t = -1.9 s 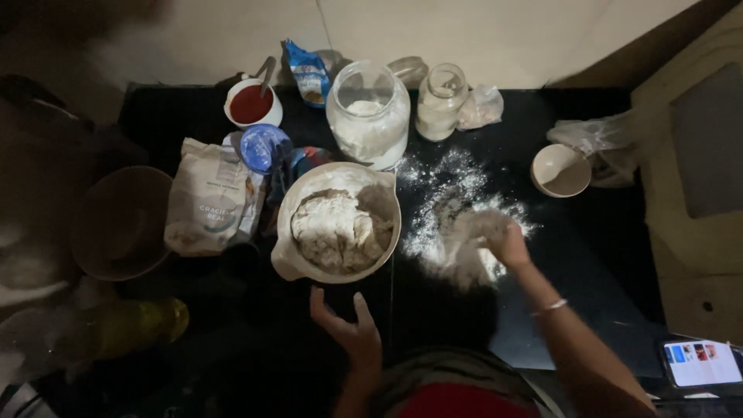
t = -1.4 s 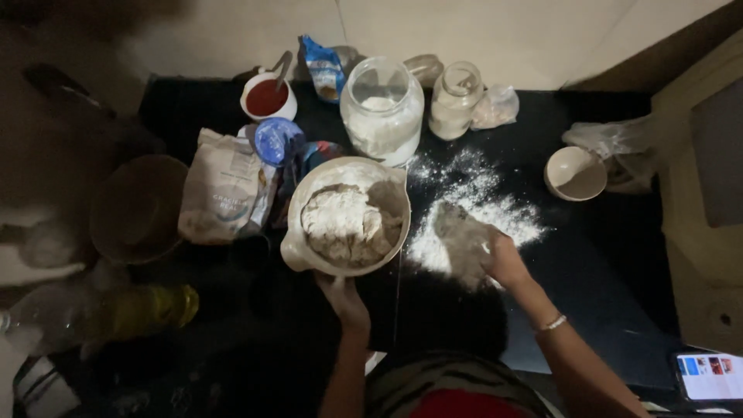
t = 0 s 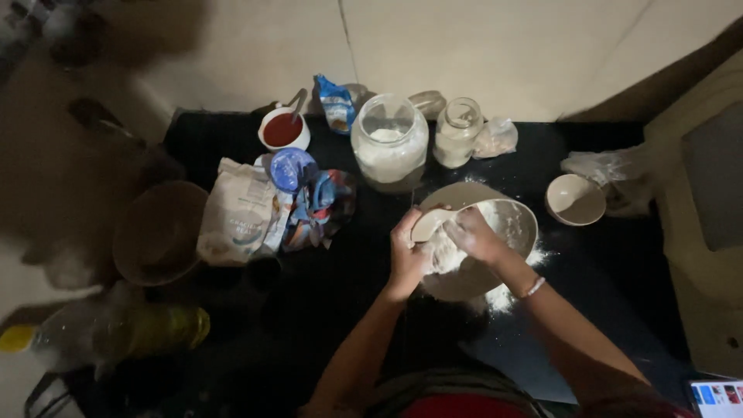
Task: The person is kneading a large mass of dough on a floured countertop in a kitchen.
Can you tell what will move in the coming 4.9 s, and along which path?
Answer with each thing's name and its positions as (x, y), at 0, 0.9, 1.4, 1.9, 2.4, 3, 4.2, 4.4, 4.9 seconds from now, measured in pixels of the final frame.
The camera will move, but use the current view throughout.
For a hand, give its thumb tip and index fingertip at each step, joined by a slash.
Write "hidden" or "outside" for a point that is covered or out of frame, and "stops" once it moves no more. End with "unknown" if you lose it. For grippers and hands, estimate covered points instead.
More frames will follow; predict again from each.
large beige mixing bowl: (478, 240) (496, 187) (487, 163) (515, 198) (514, 204) (462, 193) (354, 253) (348, 240) (349, 240)
mass of dough: (453, 248) (487, 238) (473, 262) stops
small beige bowl: (575, 200) (575, 200) (575, 200) (575, 200) (575, 200) (575, 200) (376, 262) (373, 241) (373, 241)
left hand: (440, 241)/(432, 205) (462, 201)/(482, 195) (442, 184)/(452, 193) (490, 234)/(494, 240) (505, 266)/(490, 257) (430, 221)/(421, 193) (332, 297)/(295, 289) (330, 285)/(291, 274) (404, 313)/(406, 300)
right hand: (438, 222)/(443, 232) (462, 246)/(468, 224) (458, 251)/(466, 229) (491, 218)/(494, 219) (480, 255)/(474, 247) (516, 238)/(524, 232) (384, 268)/(377, 253) (402, 256)/(396, 234) (471, 255)/(476, 238)

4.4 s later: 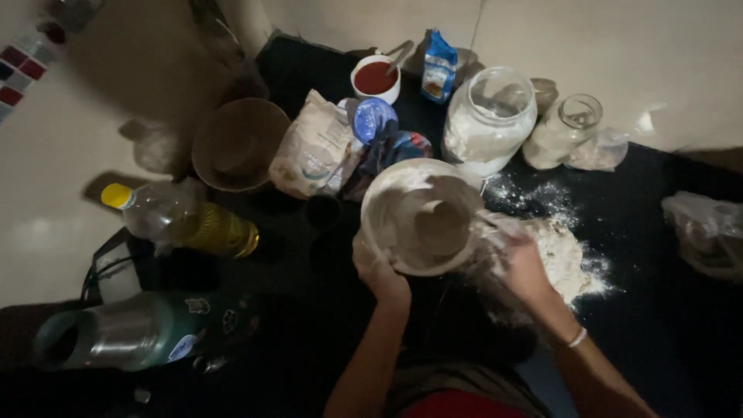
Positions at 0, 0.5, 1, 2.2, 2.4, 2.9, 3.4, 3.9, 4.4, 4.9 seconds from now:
mass of dough: (548, 261) (548, 261) (550, 241) (551, 243) (546, 250) (549, 261) (571, 245) (567, 258) (563, 245) (565, 253)
left hand: (394, 254)/(359, 232) (455, 304)/(460, 293) (533, 329)/(530, 279) (515, 338)/(530, 294) (515, 341)/(529, 298) (516, 349)/(531, 309) (515, 348)/(527, 311) (517, 335)/(522, 318) (496, 304)/(502, 294) (502, 294)/(501, 266)
right hand: (476, 250)/(476, 226) (540, 272)/(551, 256) (515, 260)/(526, 260) (535, 239)/(538, 246) (541, 238)/(552, 245) (519, 220)/(513, 232) (511, 259)/(522, 264) (479, 234)/(484, 236) (503, 288)/(521, 278) (532, 240)/(536, 236)

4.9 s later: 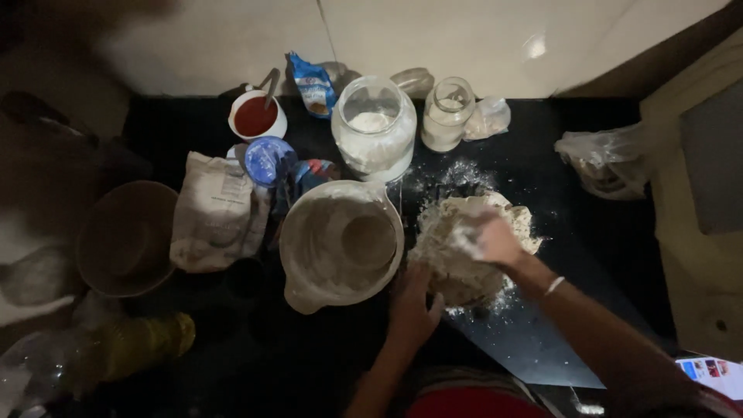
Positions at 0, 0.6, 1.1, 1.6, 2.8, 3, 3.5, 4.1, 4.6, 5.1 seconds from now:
mass of dough: (474, 247) (468, 252) (467, 241) (471, 265) (474, 248) (473, 250) (471, 239) (469, 251) (463, 243) (466, 241)
left hand: (440, 294)/(431, 266) (461, 308)/(463, 279) (457, 298)/(461, 276) (455, 308)/(459, 295) (409, 283)/(408, 276) (407, 277)/(406, 268) (412, 285)/(405, 271) (459, 286)/(447, 259) (439, 292)/(432, 268) (433, 296)/(431, 287)
right hand: (452, 227)/(455, 220) (455, 250)/(467, 249) (448, 199)/(457, 183) (461, 275)/(472, 272) (453, 276)/(462, 268) (456, 280)/(462, 274) (421, 245)/(432, 242) (470, 229)/(482, 229) (452, 213)/(450, 221) (453, 193)/(440, 179)

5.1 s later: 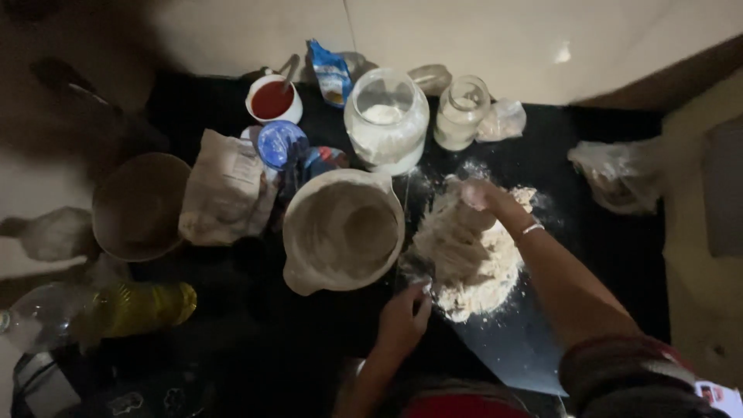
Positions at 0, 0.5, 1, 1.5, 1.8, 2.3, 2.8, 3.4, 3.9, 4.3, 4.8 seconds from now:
mass of dough: (469, 250) (498, 271) (483, 243) (480, 253) (472, 262) (473, 242) (473, 247) (455, 262) (460, 244) (477, 245) (476, 235)
left hand: (429, 301)/(428, 293) (493, 246)/(486, 241) (477, 188)/(471, 188) (459, 179)/(456, 202) (453, 210)/(451, 231) (452, 183)/(448, 196) (429, 233)/(433, 231) (405, 272)/(412, 260) (452, 301)/(463, 303) (457, 300)/(470, 290) (423, 284)/(425, 289)
right hand: (460, 201)/(449, 186) (507, 260)/(513, 270) (488, 206)/(494, 198) (523, 200)/(530, 200) (488, 248)/(486, 256) (469, 225)/(472, 227) (490, 173)/(487, 179) (443, 267)/(447, 239) (424, 203)/(428, 209) (448, 247)/(460, 254) (430, 237)/(437, 228)

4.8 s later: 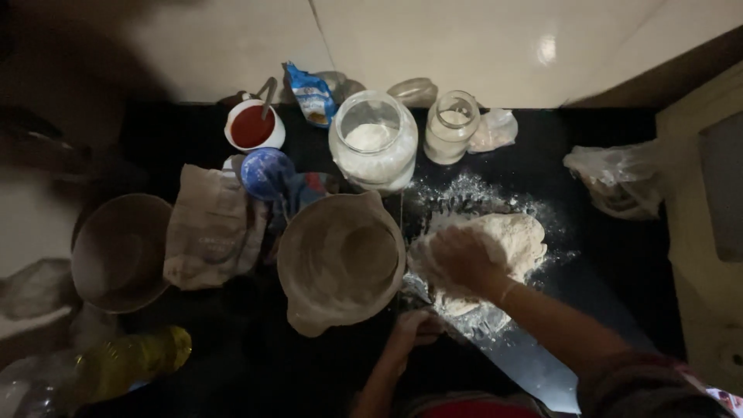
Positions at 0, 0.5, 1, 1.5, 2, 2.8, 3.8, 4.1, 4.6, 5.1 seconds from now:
mass of dough: (482, 255) (495, 264) (501, 260) (498, 255) (471, 253) (500, 261) (508, 278) (485, 256) (500, 262) (473, 256)
left hand: (429, 309)/(431, 313) (422, 296)/(426, 293) (464, 319)/(463, 307) (502, 360)/(490, 322) (504, 359)/(501, 322) (500, 331)/(493, 316) (504, 329)/(494, 327) (506, 340)/(508, 310) (490, 332)/(494, 317) (440, 346)/(446, 317)
right hand: (432, 261)/(440, 250) (459, 281)/(464, 281) (465, 285)/(473, 280) (503, 196)/(508, 192) (464, 266)/(475, 238) (477, 272)/(499, 271) (478, 294)/(494, 294) (474, 275)/(482, 259) (467, 273)/(470, 266) (421, 248)/(433, 244)

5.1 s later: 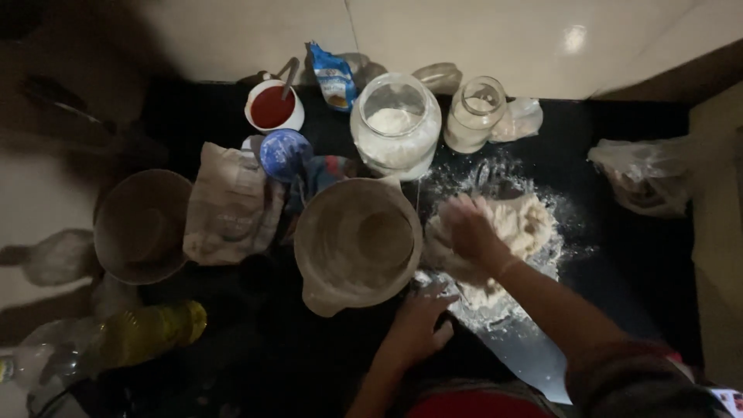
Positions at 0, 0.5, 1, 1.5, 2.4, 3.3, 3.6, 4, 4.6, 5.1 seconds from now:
large beige mixing bowl: (358, 244) (358, 244) (358, 244) (358, 244) (340, 245) (344, 251) stops
mass of dough: (488, 238) (486, 236) (491, 242) (483, 221) (498, 216) (489, 223) (495, 261) (495, 244) (504, 229) (494, 262)
large glass flour jar: (396, 127) (396, 127) (396, 127) (396, 127) (390, 98) (402, 105) stops
left hand: (450, 323)/(458, 296) (473, 265)/(473, 231) (474, 301)/(476, 288) (447, 248)/(450, 237) (427, 247)/(412, 231) (456, 250)/(443, 224) (479, 314)/(475, 286) (448, 299)/(454, 282) (507, 301)/(508, 277) (463, 324)/(473, 304)
right hand: (435, 228)/(447, 226) (523, 201)/(529, 180) (474, 244)/(484, 235) (470, 199)/(486, 191) (405, 153)/(426, 152) (493, 182)/(491, 182) (488, 258)/(506, 246) (463, 230)/(476, 217) (522, 200)/(519, 181) (487, 270)/(477, 245)

